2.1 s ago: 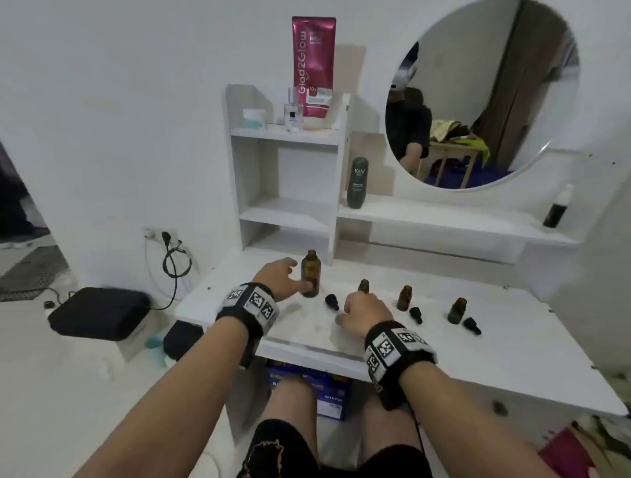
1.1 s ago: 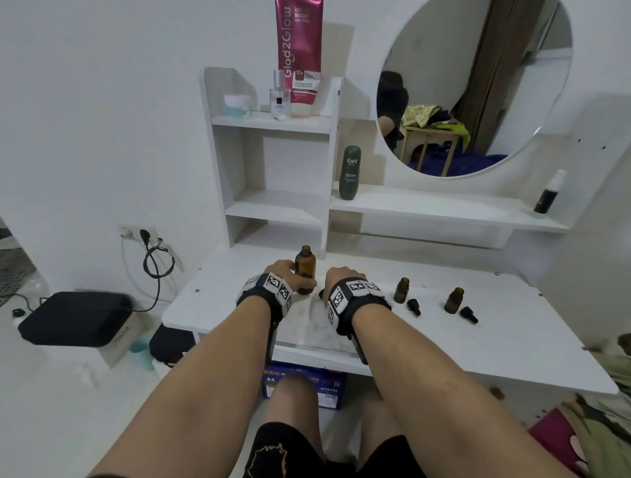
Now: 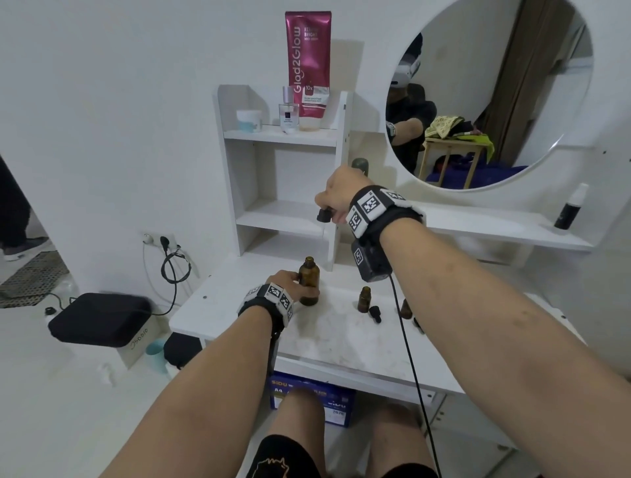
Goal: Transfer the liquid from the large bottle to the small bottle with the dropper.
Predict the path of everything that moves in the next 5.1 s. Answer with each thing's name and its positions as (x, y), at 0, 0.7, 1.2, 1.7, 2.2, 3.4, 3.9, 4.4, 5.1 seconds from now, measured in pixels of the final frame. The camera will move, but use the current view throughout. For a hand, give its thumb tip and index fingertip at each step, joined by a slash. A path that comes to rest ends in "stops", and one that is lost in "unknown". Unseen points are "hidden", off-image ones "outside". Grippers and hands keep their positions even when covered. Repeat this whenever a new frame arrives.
large dropper with black cap: (324, 215) (316, 220) (317, 216) (308, 260) (309, 261) (316, 227) (374, 205) (376, 239) (375, 251)
left hand: (318, 290)/(299, 280) (316, 291)/(299, 280) (317, 291)/(300, 279) (315, 292)/(300, 281) (316, 293)/(302, 283) (316, 293)/(303, 284) (335, 251)/(312, 221) (371, 304)/(359, 300) (369, 304)/(362, 302)
right hand: (320, 199)/(329, 203) (311, 203)/(321, 208) (314, 199)/(324, 204) (306, 254)/(308, 255) (305, 252)/(306, 256) (311, 216)/(312, 219) (372, 194)/(371, 197) (371, 229)/(371, 231) (370, 240)/(369, 244)

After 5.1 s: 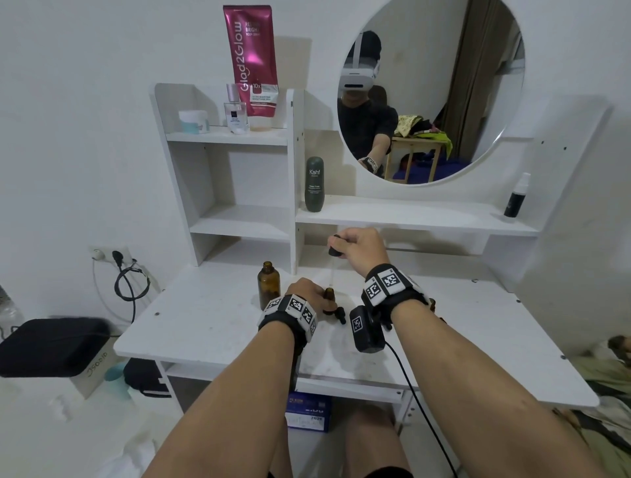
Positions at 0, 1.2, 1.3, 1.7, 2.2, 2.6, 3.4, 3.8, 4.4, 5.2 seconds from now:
large dropper with black cap: (335, 250) (333, 251) (333, 250) (333, 249) (303, 197) (267, 215) (267, 265) stops
left hand: (333, 305)/(326, 304) (334, 306)/(326, 303) (334, 306)/(325, 303) (334, 306)/(325, 303) (298, 332)/(284, 335) (283, 301)/(263, 282) (281, 301)/(268, 292) stops
right hand: (329, 239)/(328, 244) (330, 241)/(327, 243) (330, 239)/(327, 243) (330, 239)/(327, 241) (299, 186)/(298, 186) (262, 203)/(262, 205) (260, 256)/(263, 257) stops

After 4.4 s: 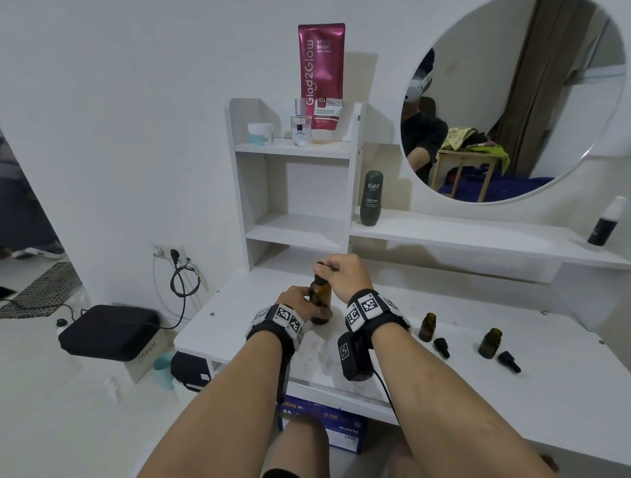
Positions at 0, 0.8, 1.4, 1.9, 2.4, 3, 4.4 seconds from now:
large dropper with black cap: (320, 277) (321, 276) (339, 228) (395, 238) (392, 261) (391, 266) (388, 269)
left hand: (329, 314)/(317, 302) (330, 314)/(317, 304) (333, 321)/(313, 294) (377, 279)/(364, 265) (383, 325)/(371, 324) (384, 327)/(374, 325) (381, 321)/(372, 323)
right hand: (316, 265)/(316, 269) (317, 266)/(316, 272) (339, 217)/(334, 220) (390, 228)/(388, 234) (386, 248)/(383, 255) (387, 254)/(384, 258) (382, 256)/(384, 264)

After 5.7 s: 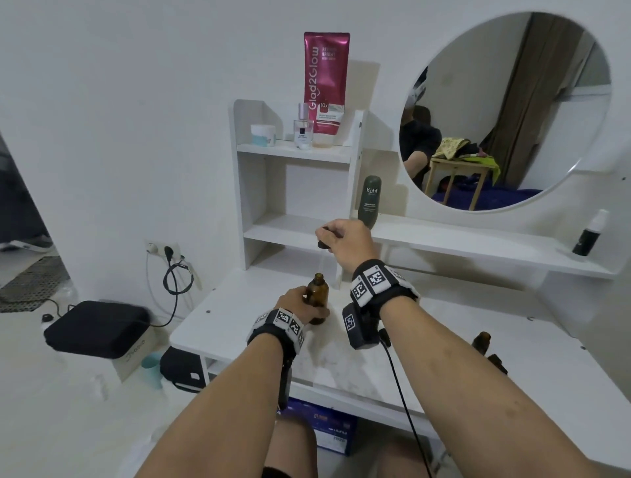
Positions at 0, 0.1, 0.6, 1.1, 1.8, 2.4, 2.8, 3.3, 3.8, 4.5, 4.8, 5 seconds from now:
large dropper with black cap: (323, 243) (322, 257) (319, 278) (319, 278) (343, 227) (392, 260) (386, 271) (385, 272) (384, 274) (386, 274) (388, 259) (378, 234)
left hand: (331, 313)/(315, 301) (329, 313)/(315, 301) (327, 313)/(316, 303) (326, 313)/(313, 302) (334, 312)/(304, 283) (376, 320)/(361, 306) (375, 323)/(366, 329) (374, 319)/(365, 329) (373, 318)/(364, 328) (374, 321)/(364, 328) (378, 325)/(365, 332) (364, 324)/(352, 323)
right hand: (319, 229)/(318, 234) (316, 244)/(317, 249) (313, 266)/(315, 272) (313, 266)/(314, 271) (343, 214)/(341, 215) (389, 250)/(387, 253) (381, 259)/(380, 262) (381, 259)/(379, 263) (379, 260)/(378, 264) (381, 260)/(380, 268) (383, 246)/(382, 249) (373, 221)/(371, 221)

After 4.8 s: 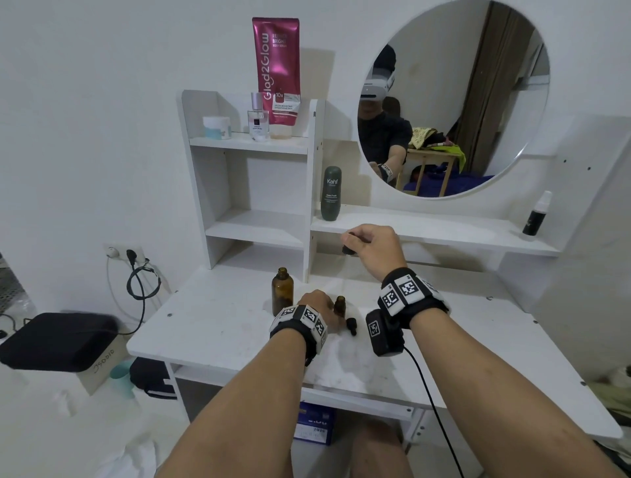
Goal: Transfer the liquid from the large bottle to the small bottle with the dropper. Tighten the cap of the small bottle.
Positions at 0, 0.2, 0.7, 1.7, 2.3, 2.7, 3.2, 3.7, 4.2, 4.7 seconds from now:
large dropper with black cap: (349, 248) (337, 224) (290, 228) (283, 268) stops
small black dropper cap: (352, 325) (352, 325) (352, 325) (352, 325) (348, 309) (345, 299) (341, 285) (339, 285) (338, 296) (340, 295)
left hand: (344, 314)/(333, 322) (331, 315)/(320, 314) (294, 306)/(275, 290) (284, 303)/(273, 294) (339, 308)/(329, 308) (338, 301)/(329, 315) (336, 304)/(327, 317) (337, 301)/(326, 314) (338, 309)/(331, 316) (339, 306)/(331, 316)
right hand: (343, 235)/(343, 239) (332, 211)/(330, 211) (285, 213)/(286, 214) (332, 258)/(330, 254) (347, 315)/(355, 318) (356, 282)/(360, 277) (342, 285)/(339, 282) (339, 279)/(335, 280) (342, 299)/(336, 295) (341, 300)/(344, 296)

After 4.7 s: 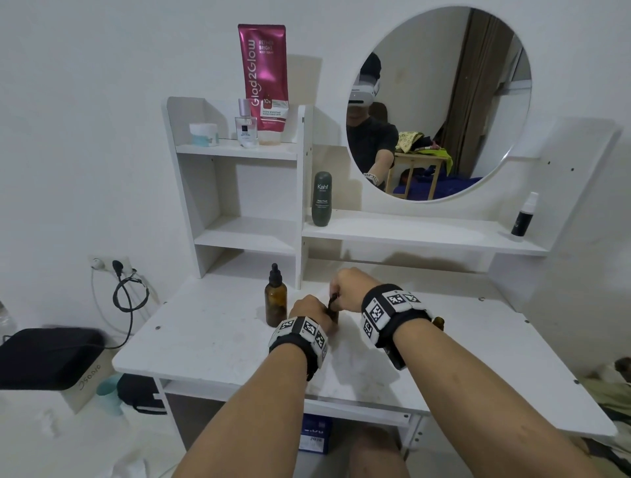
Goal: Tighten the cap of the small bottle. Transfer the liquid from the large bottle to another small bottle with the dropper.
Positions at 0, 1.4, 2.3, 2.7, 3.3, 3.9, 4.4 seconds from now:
large dropper with black cap: (275, 276) (275, 276) (276, 274) (277, 274) (276, 277) (279, 250) (365, 227)
left hand: (332, 313)/(325, 323) (331, 313)/(325, 321) (289, 317)/(267, 305) (287, 317)/(274, 311) (287, 317)/(274, 311) (288, 317)/(274, 312) (310, 285)/(271, 244)
right hand: (334, 307)/(337, 303) (327, 307)/(337, 296) (270, 276)/(274, 268) (269, 273)/(274, 273) (271, 267)/(275, 273) (273, 240)/(276, 246) (363, 214)/(364, 222)

